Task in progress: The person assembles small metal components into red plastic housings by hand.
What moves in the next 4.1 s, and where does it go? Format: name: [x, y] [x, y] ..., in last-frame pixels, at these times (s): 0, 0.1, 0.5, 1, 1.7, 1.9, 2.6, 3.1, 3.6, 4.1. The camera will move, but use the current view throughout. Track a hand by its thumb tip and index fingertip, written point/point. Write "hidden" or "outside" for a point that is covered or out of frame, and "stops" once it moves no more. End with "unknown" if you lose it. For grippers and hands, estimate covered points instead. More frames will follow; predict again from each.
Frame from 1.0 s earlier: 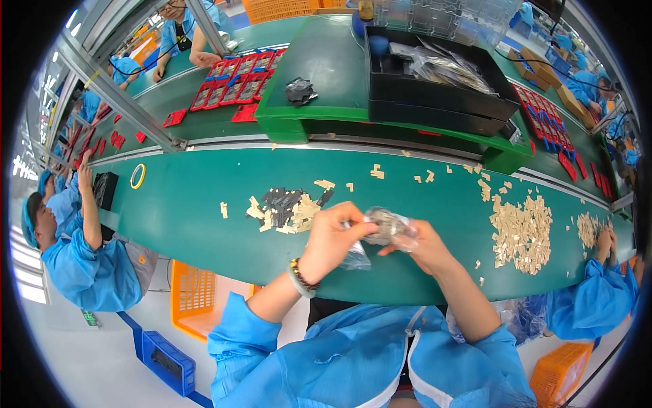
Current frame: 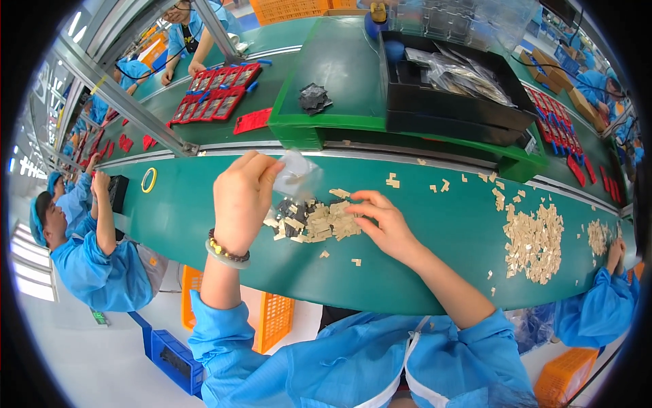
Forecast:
clear plastic bag: [297, 178] [308, 189] [304, 181] [499, 246] hidden hidden hidden hidden hidden hidden
bunch of beige and black pieces: [318, 220] [318, 220] [318, 220] [318, 220] [309, 221] [295, 219] [276, 214] [278, 221] [305, 215] [295, 218]
left hand: [280, 172]/[274, 175] [283, 168]/[280, 173] [287, 166]/[283, 165] [470, 223]/[479, 185] [332, 242]/[334, 207] [307, 234]/[316, 208] [329, 215]/[328, 210] [324, 222]/[323, 205] [310, 212]/[316, 204] [357, 232]/[362, 224]
right hand: [357, 220]/[347, 206] [352, 218]/[340, 204] [358, 206]/[355, 191] [509, 244]/[512, 229] [543, 261]/[556, 245] [501, 229]/[504, 206] [458, 201]/[454, 175] [357, 145]/[355, 133] [395, 148]/[388, 128] [411, 258]/[406, 239]

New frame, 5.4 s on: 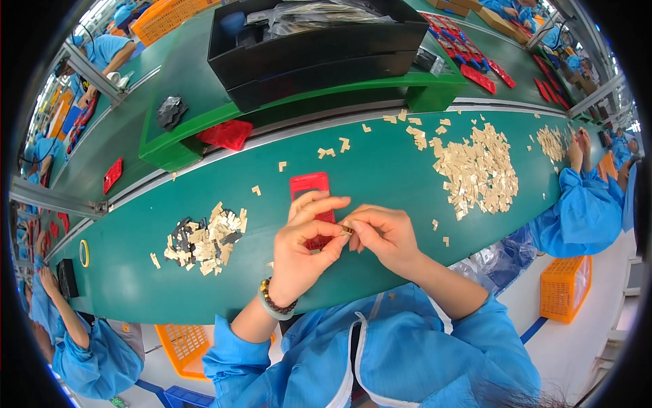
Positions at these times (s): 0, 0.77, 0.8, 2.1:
red plastic housing: [312, 207] [315, 201] [318, 199] [354, 246]
small black adhesive piece: [347, 231] hidden hidden [344, 213]
left hand: [343, 238]/[343, 232] [331, 237]/[331, 234] [330, 235]/[329, 233] [353, 260]/[344, 232]
right hand: [351, 225]/[341, 225] [342, 243]/[352, 231] [341, 241]/[352, 230] [349, 207]/[353, 208]

